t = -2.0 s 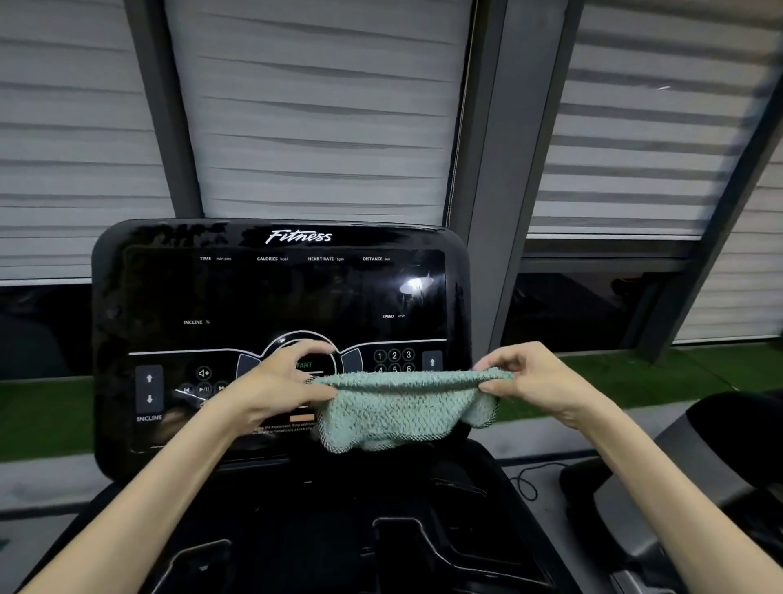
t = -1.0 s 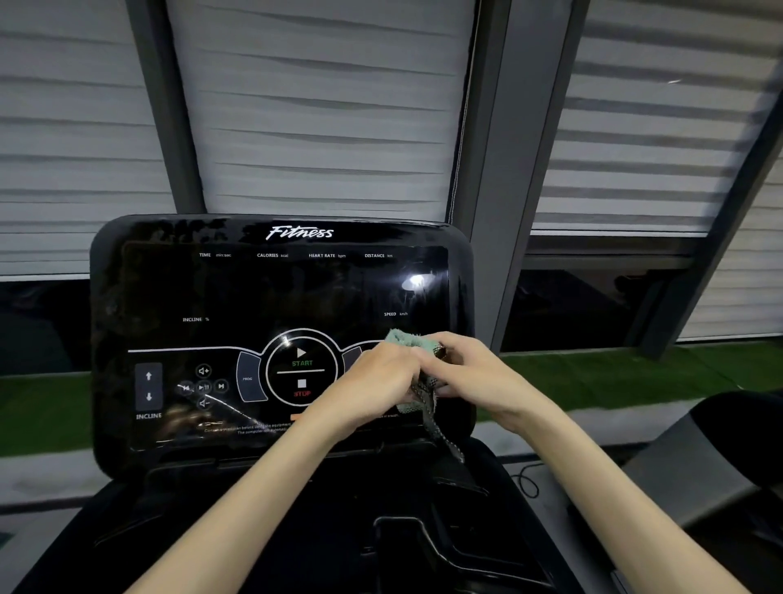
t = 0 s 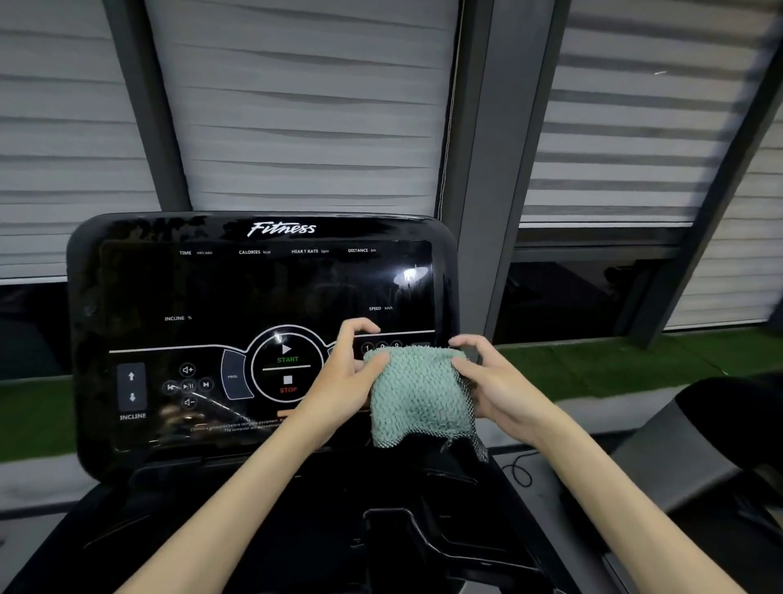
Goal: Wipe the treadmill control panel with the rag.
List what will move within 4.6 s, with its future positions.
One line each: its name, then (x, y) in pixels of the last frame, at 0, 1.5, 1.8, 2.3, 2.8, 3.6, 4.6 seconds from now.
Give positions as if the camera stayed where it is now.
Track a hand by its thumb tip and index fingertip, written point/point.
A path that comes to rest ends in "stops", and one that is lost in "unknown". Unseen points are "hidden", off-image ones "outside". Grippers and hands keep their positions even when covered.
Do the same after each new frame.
green knitted rag: (420, 394) outside outside outside outside outside outside
left hand: (390, 351)/(388, 336) outside/(381, 568) outside/(361, 577) outside/(359, 583) outside/(357, 582) outside/(357, 581) outside/(357, 580)
right hand: (452, 358)/(441, 348) outside outside outside outside outside/(455, 590) outside

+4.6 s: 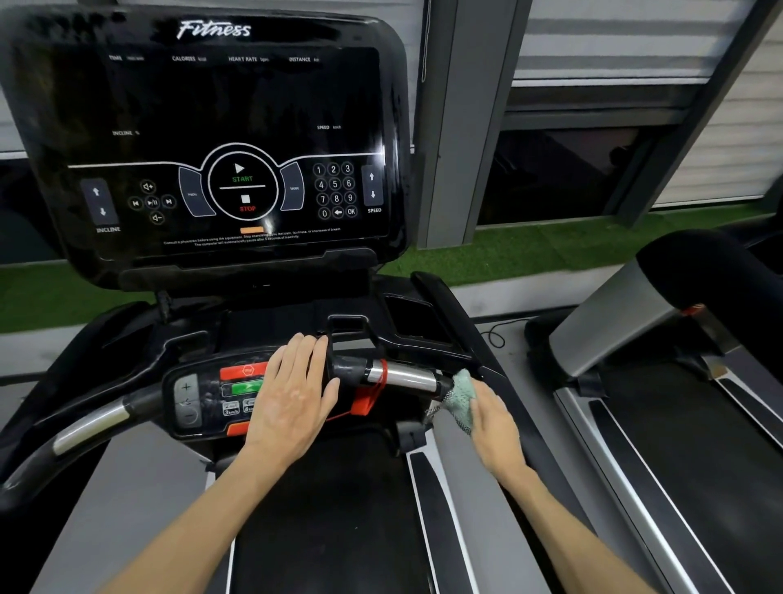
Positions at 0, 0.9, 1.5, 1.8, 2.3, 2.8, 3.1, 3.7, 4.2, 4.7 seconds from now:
green knitted rag: (459, 399) (459, 402) (451, 398) (449, 396) (405, 381) (388, 379) (356, 374) (366, 365) (345, 369) (365, 367)
left hand: (332, 376)/(313, 341) (331, 375)/(312, 342) (331, 376)/(312, 341) (332, 376)/(314, 340) (332, 376)/(314, 342) (332, 379)/(314, 342) (331, 381)/(307, 335) (331, 412)/(301, 345) stops
right hand: (477, 397)/(465, 375) (471, 418)/(480, 383) (453, 409)/(461, 367) (464, 399)/(459, 368) (426, 373)/(408, 355) (390, 368)/(382, 353) (371, 372)/(366, 348) (356, 399)/(348, 359) (347, 342)/(350, 357) (347, 383)/(341, 344)

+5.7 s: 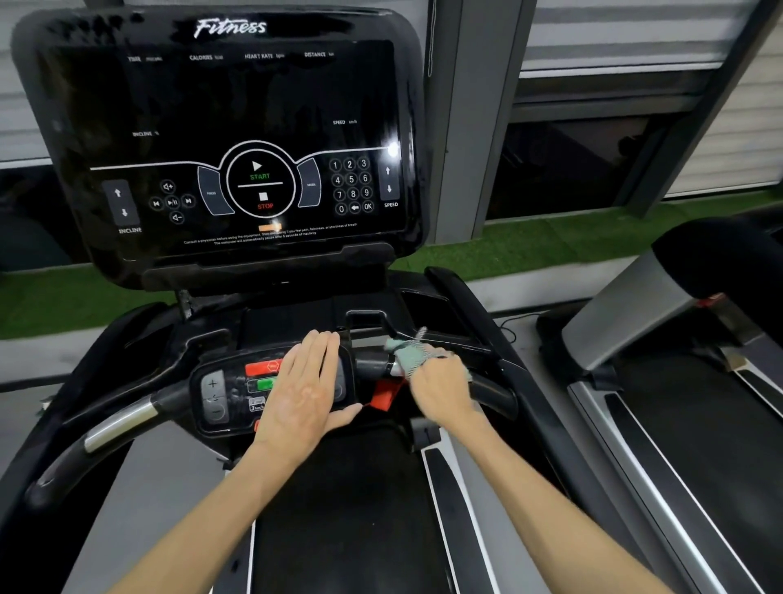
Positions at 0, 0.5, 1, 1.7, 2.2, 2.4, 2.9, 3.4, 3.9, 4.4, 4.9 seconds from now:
green knitted rag: (414, 358) (422, 371) (374, 367) (412, 370) (467, 384) (472, 383) (423, 355) (365, 351) (332, 283) (273, 293) (267, 322)
left hand: (353, 410)/(320, 342) (354, 408)/(320, 340) (355, 409)/(322, 342) (356, 408)/(322, 343) (355, 410)/(322, 342) (356, 411)/(322, 341) (356, 415)/(324, 343) (366, 410)/(329, 333) (288, 246)/(311, 242) (253, 251)/(252, 258) (277, 308)/(267, 265)
right hand: (421, 376)/(416, 370) (439, 379)/(435, 351) (376, 353)/(367, 336) (418, 356)/(406, 343) (483, 374)/(466, 365) (491, 375)/(471, 364) (377, 345)/(375, 355) (377, 330)/(357, 331) (371, 215)/(324, 227) (289, 246)/(261, 250) (240, 269)/(239, 268)

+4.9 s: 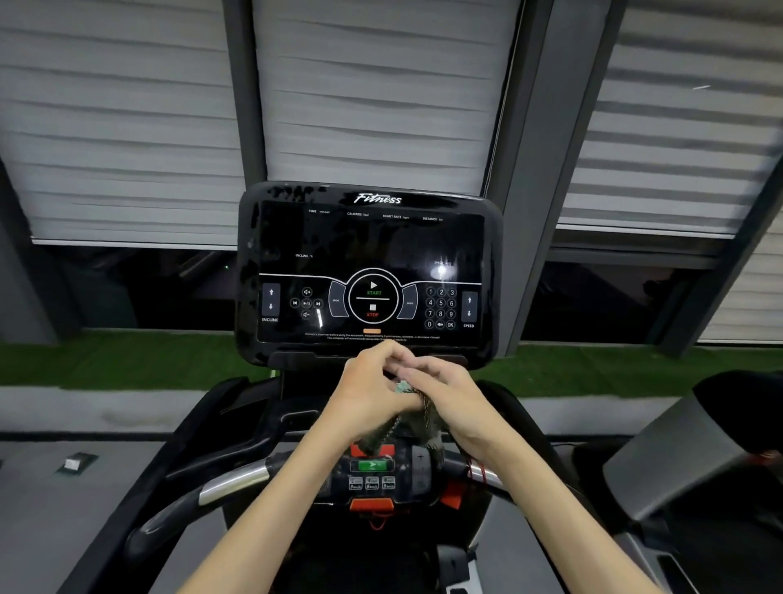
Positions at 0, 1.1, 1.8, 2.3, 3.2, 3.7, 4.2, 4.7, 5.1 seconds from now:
green knitted rag: (410, 410) (450, 410) (424, 382) (385, 416) (394, 388) (388, 396) (386, 410) (394, 418) (374, 426)
left hand: (418, 401)/(417, 368) (453, 402)/(432, 374) (400, 329)/(377, 353) (386, 370)/(400, 335) (387, 372)/(383, 334) (373, 362)/(374, 372) (388, 416)/(382, 384) (376, 410)/(375, 414) (365, 411)/(382, 414)
right hand: (399, 368)/(392, 367) (458, 391)/(430, 384) (437, 395)/(468, 394) (403, 410)/(386, 396) (411, 372)/(414, 354) (413, 381)/(402, 376) (406, 444)/(391, 391) (408, 414)/(414, 405) (395, 426)/(399, 400)

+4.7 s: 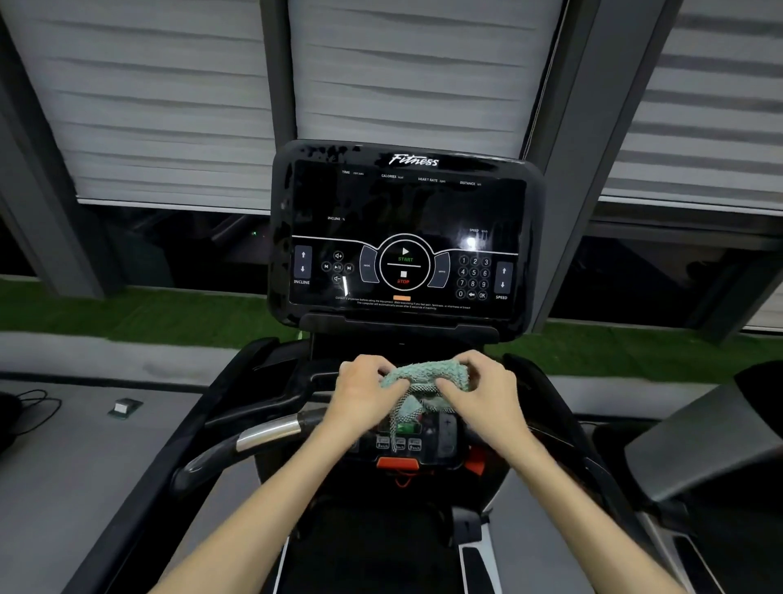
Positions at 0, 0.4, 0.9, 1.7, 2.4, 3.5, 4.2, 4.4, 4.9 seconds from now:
green knitted rag: (425, 383) (405, 389) (447, 435) (441, 403) (451, 407) (438, 460) (410, 441) (418, 407) (410, 404)
left hand: (407, 374)/(405, 378) (396, 374)/(412, 378) (379, 428)/(361, 380) (368, 476)/(350, 391) (368, 472)/(349, 392) (370, 473)/(347, 395) (319, 453)/(301, 412) (327, 453)/(303, 414) (334, 449)/(303, 414)
right hand: (439, 380)/(445, 372) (426, 390)/(431, 365) (448, 433)/(452, 415) (460, 422)/(443, 395) (463, 429)/(451, 404) (467, 498)/(435, 453) (441, 472)/(408, 424) (432, 439)/(418, 394) (426, 438)/(409, 391)

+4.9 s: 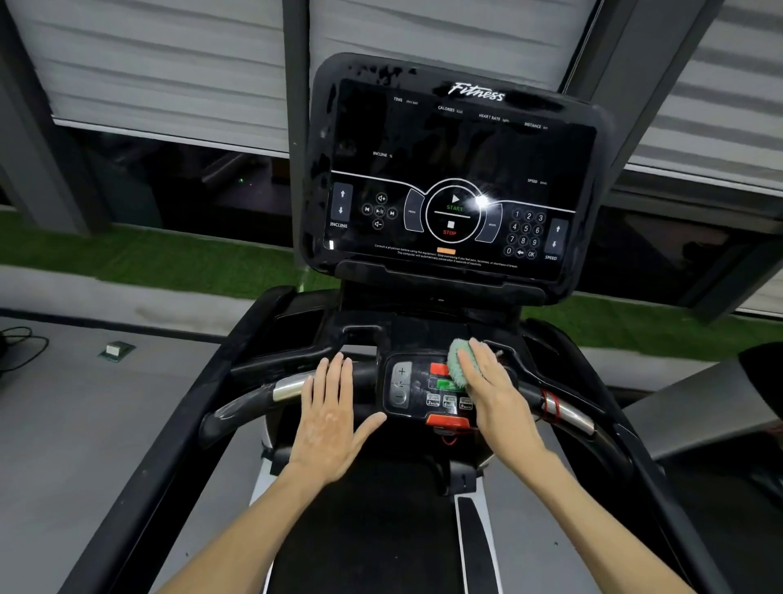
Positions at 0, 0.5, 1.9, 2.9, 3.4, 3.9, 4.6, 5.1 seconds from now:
green knitted rag: (460, 363) (443, 398) (395, 367) (370, 412) (372, 414) (463, 430) (498, 428) (376, 409)
left hand: (382, 404)/(343, 367) (381, 404)/(343, 367) (382, 407)/(344, 366) (380, 435)/(344, 363) (376, 430)/(345, 363) (378, 410)/(344, 360) (378, 411)/(344, 357) (362, 403)/(342, 357)
right hand: (475, 397)/(462, 349) (472, 425)/(444, 382) (423, 403)/(399, 352) (401, 445)/(366, 404) (399, 441)/(366, 406) (508, 469)/(463, 415) (543, 462)/(492, 408) (390, 430)/(366, 396)

